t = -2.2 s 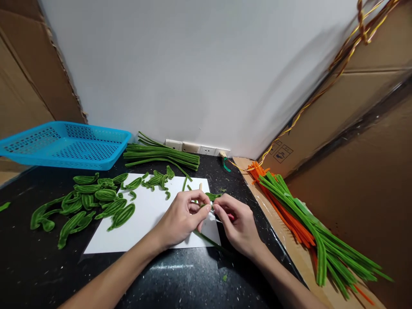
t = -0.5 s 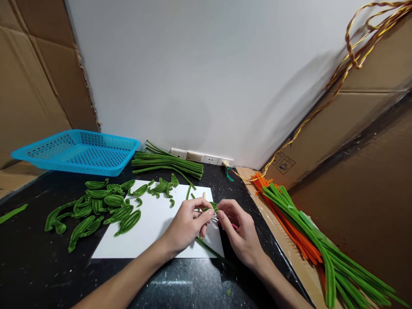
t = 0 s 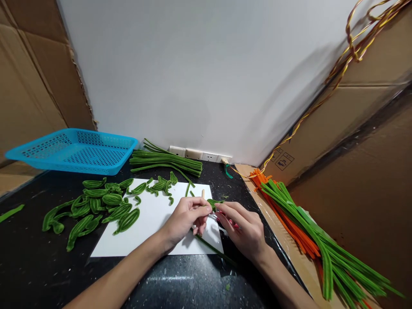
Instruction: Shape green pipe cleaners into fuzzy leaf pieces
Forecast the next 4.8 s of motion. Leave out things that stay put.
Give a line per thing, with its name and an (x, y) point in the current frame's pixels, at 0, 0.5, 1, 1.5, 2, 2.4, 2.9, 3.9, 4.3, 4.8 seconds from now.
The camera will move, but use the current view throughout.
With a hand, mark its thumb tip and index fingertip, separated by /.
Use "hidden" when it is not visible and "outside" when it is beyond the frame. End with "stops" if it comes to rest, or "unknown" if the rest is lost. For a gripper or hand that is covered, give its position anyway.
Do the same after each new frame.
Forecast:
small green pipe cleaner piece: (214, 209) (215, 213) (214, 213) (214, 211) (215, 211) (211, 207) (208, 203) (208, 202) (211, 204) (212, 210)
left hand: (216, 207)/(211, 215) (220, 211)/(212, 215) (213, 216)/(217, 222) (210, 214)/(215, 217) (218, 210)/(214, 215) (215, 210)/(212, 214) (212, 209)/(208, 211) (211, 204)/(212, 210) (213, 206)/(214, 215) (214, 211)/(213, 221)
right hand: (220, 213)/(214, 208) (219, 216)/(213, 217) (215, 211)/(215, 219) (214, 209)/(216, 216) (220, 215)/(215, 211) (227, 212)/(219, 207) (218, 213)/(215, 196) (227, 197)/(228, 198) (217, 210)/(211, 205) (217, 212)/(212, 213)

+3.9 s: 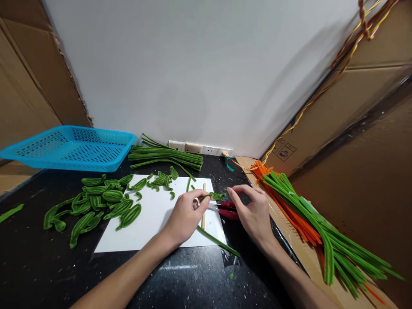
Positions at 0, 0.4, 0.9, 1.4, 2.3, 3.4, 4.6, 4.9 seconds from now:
small green pipe cleaner piece: (210, 196) (213, 197) (215, 203) hidden hidden hidden (215, 209) (213, 209)
left hand: (213, 197)/(214, 203) (216, 199)/(217, 208) (217, 205)/(215, 214) (220, 210)/(213, 221) (215, 222)/(213, 227) (218, 210)/(211, 220) (214, 215)/(212, 229) (213, 214)/(210, 227)
right hand: (229, 190)/(230, 191) (219, 203)/(213, 198) (220, 205)/(215, 206) (221, 211)/(216, 217) (216, 213)/(221, 222) (217, 212)/(212, 215) (216, 212)/(215, 222) (215, 212)/(213, 220)

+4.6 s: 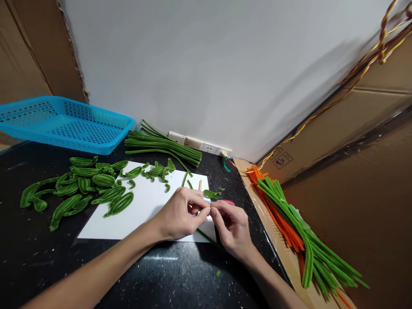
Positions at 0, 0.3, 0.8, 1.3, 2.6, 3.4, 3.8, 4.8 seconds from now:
small green pipe cleaner piece: (210, 205) (208, 205) (210, 195) (213, 198) stops
left hand: (209, 211)/(206, 225) (208, 211)/(204, 223) (212, 196)/(211, 204) (215, 199)/(213, 205) (213, 203)/(209, 215) (215, 203)/(209, 211) (215, 201)/(210, 208) (216, 205)/(215, 214)
right hand: (211, 209)/(208, 218) (210, 208)/(207, 216) (219, 200)/(212, 201) (217, 202)/(213, 206) (210, 201)/(212, 205) (214, 203)/(208, 205) (216, 201)/(211, 200) (215, 202)/(213, 212)

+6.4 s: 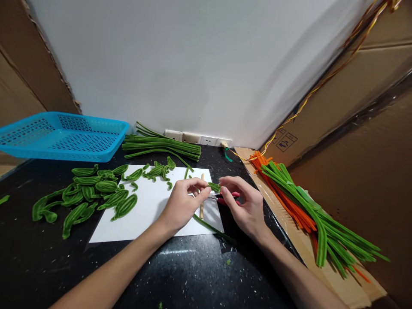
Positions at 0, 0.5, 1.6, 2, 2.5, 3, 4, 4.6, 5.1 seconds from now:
small green pipe cleaner piece: (210, 186) (212, 190) (214, 193) (213, 191) (211, 191) (207, 184) (210, 198) (210, 188) (211, 189)
left hand: (212, 189)/(212, 191) (210, 194)/(213, 196) (215, 197)/(214, 199) (214, 193)/(214, 198) (212, 194)/(212, 198) (210, 184)/(208, 189) (215, 194)/(208, 204) (217, 186)/(211, 194) (219, 187)/(210, 195)
right hand: (221, 189)/(218, 184) (217, 196)/(211, 192) (216, 196)/(212, 196) (216, 198)/(211, 195) (215, 197)/(209, 194) (214, 193)/(212, 194) (214, 201)/(209, 205) (214, 194)/(212, 198) (215, 195)/(213, 201)

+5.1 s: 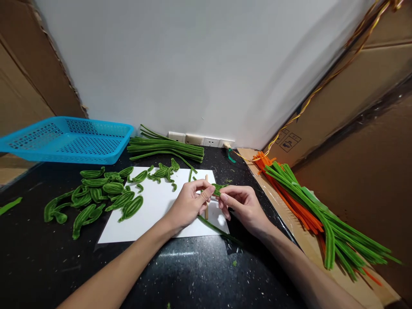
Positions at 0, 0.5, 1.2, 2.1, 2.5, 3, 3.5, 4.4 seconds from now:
small green pipe cleaner piece: (216, 190) (216, 189) (208, 181) (218, 193) (219, 195) (217, 194) (219, 192) (222, 192)
left hand: (224, 187)/(215, 196) (222, 193)/(215, 189) (212, 182)/(212, 180) (217, 196)/(216, 206) (222, 198)/(220, 208) (219, 198)/(218, 207) (220, 196)/(218, 206) (223, 199)/(221, 201)
right hand: (220, 196)/(218, 202) (218, 195)/(217, 197) (219, 192)/(216, 198) (219, 197)/(220, 204) (221, 196)/(222, 205) (220, 196)/(220, 204) (224, 192)/(223, 199) (223, 191)/(223, 195)

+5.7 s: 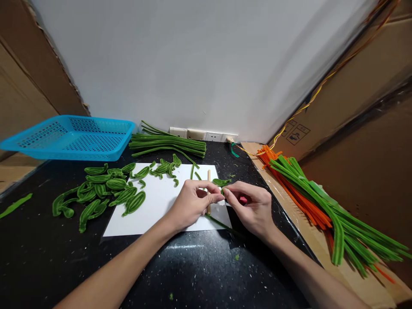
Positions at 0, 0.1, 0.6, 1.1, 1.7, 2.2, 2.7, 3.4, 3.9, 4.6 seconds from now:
left hand: (231, 198)/(221, 199) (232, 197)/(222, 199) (231, 193)/(224, 194) (233, 198)/(224, 202) (231, 198)/(232, 195) (234, 198)/(230, 193) (230, 203)/(223, 201) (235, 205)/(229, 199) (235, 207)/(227, 202) (224, 193)/(219, 201)
right hand: (226, 191)/(224, 197) (226, 191)/(223, 197) (229, 185)/(228, 190) (225, 193)/(223, 195) (225, 188)/(221, 183) (227, 192)/(219, 189) (224, 195)/(220, 196) (223, 197)/(225, 200) (220, 198)/(227, 202) (219, 197)/(216, 190)

